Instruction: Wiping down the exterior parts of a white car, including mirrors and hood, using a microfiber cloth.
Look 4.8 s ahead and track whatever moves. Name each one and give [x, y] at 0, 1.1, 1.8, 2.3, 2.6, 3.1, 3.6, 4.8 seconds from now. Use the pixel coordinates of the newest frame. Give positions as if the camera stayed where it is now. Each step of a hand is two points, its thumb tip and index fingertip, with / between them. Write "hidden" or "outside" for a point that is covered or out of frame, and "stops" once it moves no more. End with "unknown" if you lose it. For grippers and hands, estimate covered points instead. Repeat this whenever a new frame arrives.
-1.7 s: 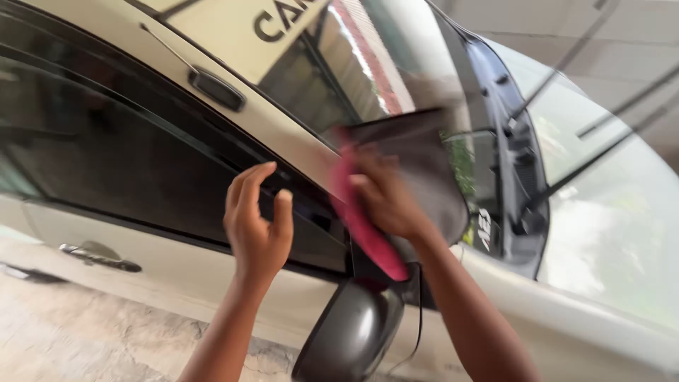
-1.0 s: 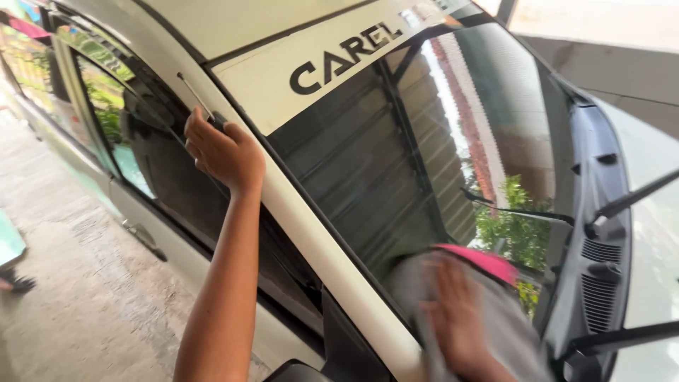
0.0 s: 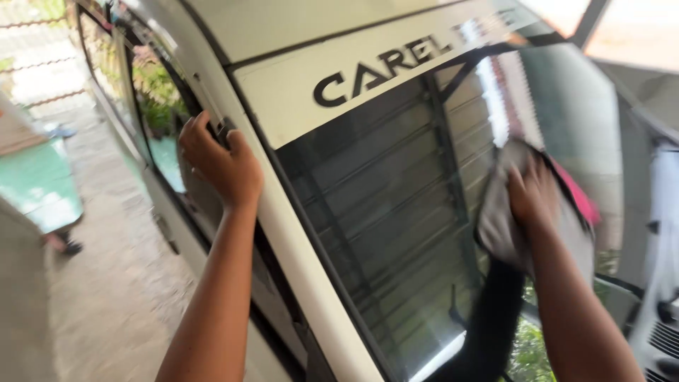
grey and pink microfiber cloth: [536, 210] [544, 378] [589, 341] [408, 205] [566, 299] [353, 211] [557, 307] [564, 282]
left hand: [230, 132]/[208, 112] [276, 120]/[260, 93] [314, 125]/[289, 104] [299, 127]/[275, 105] [291, 126]/[271, 100] [281, 125]/[264, 102] [276, 125]/[264, 105] [394, 169]/[381, 136]
right hand: [512, 168]/[534, 153] [501, 343]/[528, 313] [565, 292]/[589, 287] [369, 185]/[378, 151] [542, 264]/[541, 246] [297, 203]/[296, 161] [533, 260]/[556, 242] [538, 236]/[558, 220]

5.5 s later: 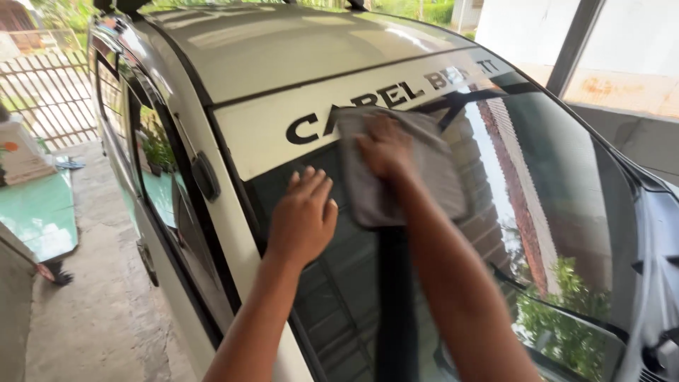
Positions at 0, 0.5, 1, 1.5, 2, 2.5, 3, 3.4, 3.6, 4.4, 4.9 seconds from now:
grey and pink microfiber cloth: [401, 168] [584, 373] [390, 234] [576, 373] [379, 193] [552, 316] [359, 159] [358, 130] [350, 149] [432, 172] [411, 157]
left hand: [330, 199]/[327, 178] [354, 194]/[347, 176] [339, 189]/[338, 172] [354, 188]/[350, 172] [348, 186]/[348, 169] [354, 183]/[340, 159] [350, 184]/[339, 157] [340, 177]/[334, 157] [341, 169]/[331, 149] [344, 166]/[321, 137] [338, 174]/[318, 145]
right hand: [357, 136]/[370, 111] [566, 321]/[576, 318] [333, 227]/[339, 186] [544, 318]/[568, 311] [335, 198]/[341, 160] [524, 273]/[545, 262] [306, 182]/[311, 152] [327, 122]/[333, 108] [327, 152]/[331, 138] [391, 149]/[406, 132] [377, 153]/[374, 139]

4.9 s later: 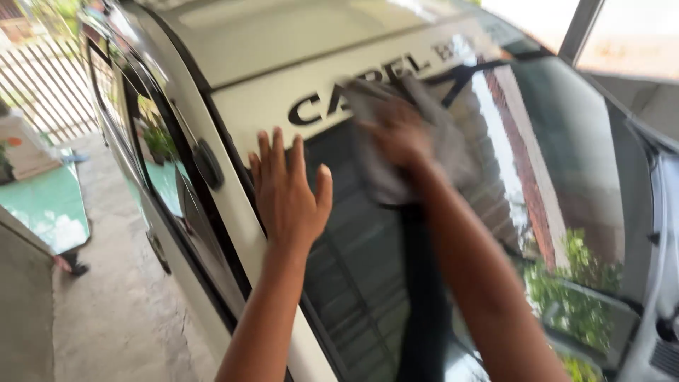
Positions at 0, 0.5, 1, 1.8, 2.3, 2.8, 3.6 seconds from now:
grey and pink microfiber cloth: [408, 140] [610, 303] [460, 295] [494, 319] outside outside outside
left hand: [322, 167]/[296, 134] [338, 163]/[310, 134] [348, 176]/[329, 147] [352, 207]/[338, 174] [411, 298]/[384, 250] [397, 328]/[382, 276] outside
right hand: [369, 137]/[366, 121] [582, 268]/[613, 270] [418, 284]/[436, 249] [449, 295]/[464, 256] outside/[543, 364] outside outside

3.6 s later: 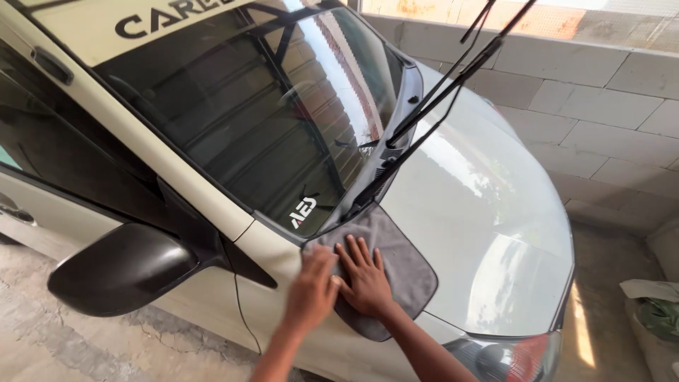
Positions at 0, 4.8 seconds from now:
grey and pink microfiber cloth: [373, 271] [399, 89]
left hand: [334, 275]/[330, 251] [394, 77]/[383, 75]
right hand: [339, 282]/[340, 244] [407, 130]/[403, 133]

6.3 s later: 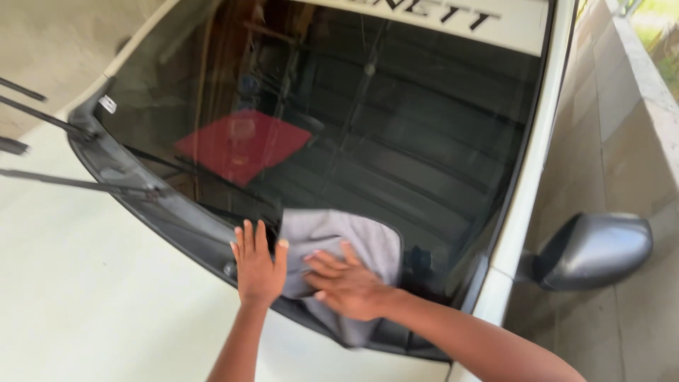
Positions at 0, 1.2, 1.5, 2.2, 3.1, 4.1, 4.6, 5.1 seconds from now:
grey and pink microfiber cloth: [342, 267] [496, 131] [394, 116] [472, 93] [457, 123] [451, 277] [394, 324] outside
left hand: [283, 242]/[259, 221] [287, 239]/[245, 215] [291, 237]/[245, 214] [297, 239]/[249, 214] [296, 250]/[263, 229] [301, 255]/[270, 236] [277, 366]/[255, 325] outside/[249, 346]
right hand: [321, 297]/[311, 279] [452, 117]/[478, 97] [353, 116]/[371, 90] [459, 71]/[494, 54] [423, 121]/[442, 95] [404, 285]/[432, 251] [425, 343]/[415, 335] outside

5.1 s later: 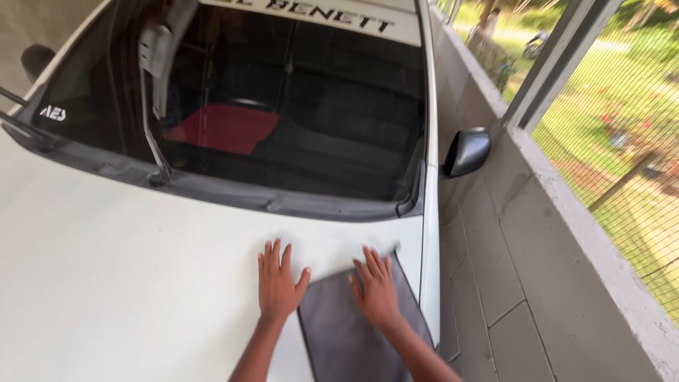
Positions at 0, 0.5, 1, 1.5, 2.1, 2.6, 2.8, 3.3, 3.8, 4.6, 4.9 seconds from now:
grey and pink microfiber cloth: [361, 324] [369, 339] [392, 277] [336, 258] [374, 280] [402, 247] [386, 270] [398, 269] [334, 301] [300, 316] [378, 300]
left hand: [306, 267]/[289, 242] [309, 266]/[285, 242] [314, 276]/[291, 249] [314, 267]/[289, 239] [312, 273]/[291, 246] [308, 272]/[289, 247] [312, 269]/[292, 244] [304, 265]/[288, 241] [294, 267]/[282, 253] [228, 276]/[209, 254] [231, 276]/[215, 255]
right hand: [352, 276]/[355, 259] [345, 302]/[359, 274] [375, 249]/[389, 231] [311, 262]/[320, 234] [342, 274]/[353, 246] [385, 223]/[397, 207] [361, 246]/[379, 224] [380, 250]/[397, 228] [301, 295]/[306, 265] [265, 311]/[271, 278] [349, 283]/[366, 253]

